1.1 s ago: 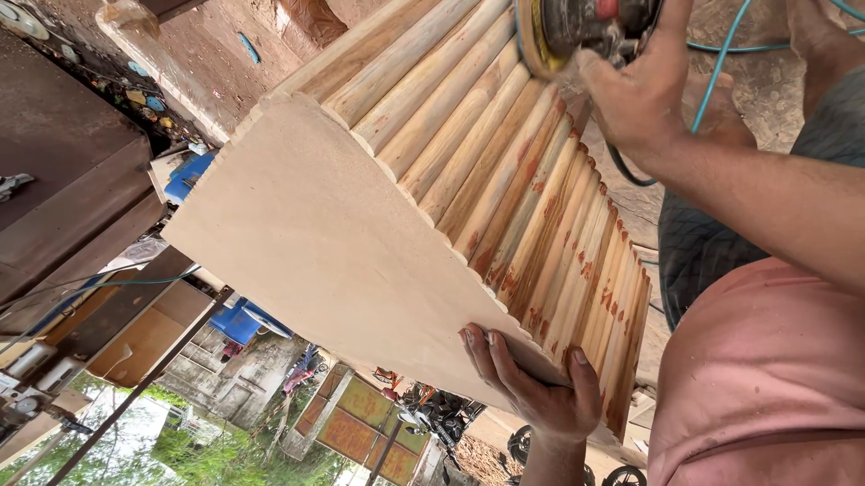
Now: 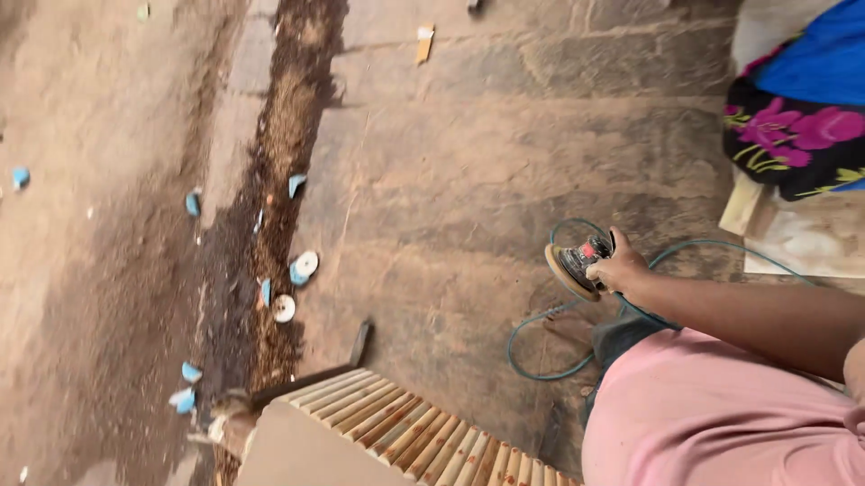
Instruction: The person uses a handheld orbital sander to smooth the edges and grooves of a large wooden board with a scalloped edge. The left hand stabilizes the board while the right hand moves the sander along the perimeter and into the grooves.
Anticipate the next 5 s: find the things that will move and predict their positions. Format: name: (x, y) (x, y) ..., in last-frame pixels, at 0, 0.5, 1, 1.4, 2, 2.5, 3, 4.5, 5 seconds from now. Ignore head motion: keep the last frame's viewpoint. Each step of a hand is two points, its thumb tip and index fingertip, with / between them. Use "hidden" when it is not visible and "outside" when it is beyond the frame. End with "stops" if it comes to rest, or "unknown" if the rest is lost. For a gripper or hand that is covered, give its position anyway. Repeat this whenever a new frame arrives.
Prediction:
black and red orbital sander with blue disc and air hose: (578, 263) (606, 253) (683, 257) (580, 294) (436, 293) (410, 283) (406, 292) (393, 306) (395, 314)
right hand: (592, 277)/(615, 228) (633, 259)/(645, 189) (710, 268)/(720, 194) (601, 315)/(578, 250) (463, 306)/(426, 245) (435, 298)/(393, 253) (432, 306)/(390, 256) (419, 327)/(386, 263) (424, 332)/(387, 274)

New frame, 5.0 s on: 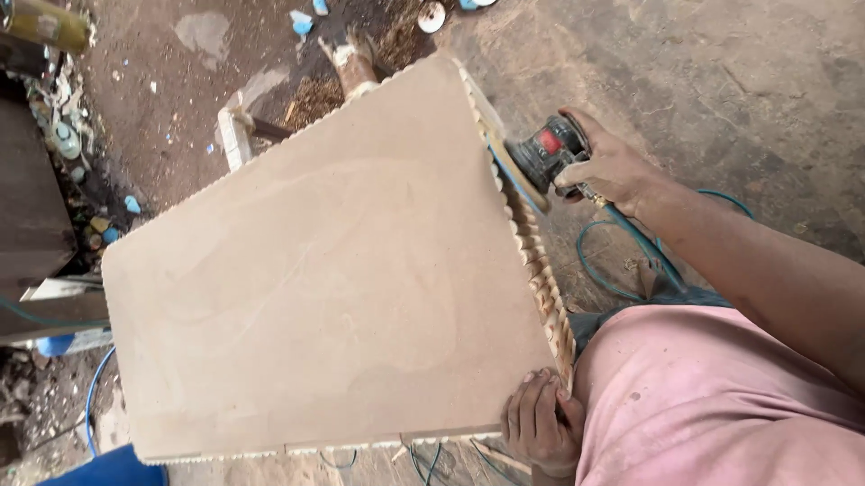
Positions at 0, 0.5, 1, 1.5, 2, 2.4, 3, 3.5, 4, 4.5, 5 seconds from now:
black and red orbital sander with blue disc and air hose: (541, 155) (560, 150) (561, 152) (562, 168) (566, 175) (557, 132) (568, 129) (558, 136) (570, 126) (561, 128) (558, 125)
left hand: (554, 384)/(552, 377) (554, 383)/(552, 375) (556, 382)/(553, 372) (565, 363)/(526, 342) (580, 362)/(520, 334) (588, 356)/(528, 329) (588, 358)/(530, 331) (591, 361)/(533, 337) (586, 357)/(529, 332) unknown
right hand: (562, 183)/(556, 115) (591, 180)/(570, 109) (597, 182)/(571, 110) (583, 190)/(570, 134) (586, 194)/(587, 145) (559, 155)/(603, 110) (567, 161)/(621, 120) (558, 161)/(605, 118) (564, 161)/(618, 116) (556, 161)/(613, 123) (551, 162)/(610, 121)

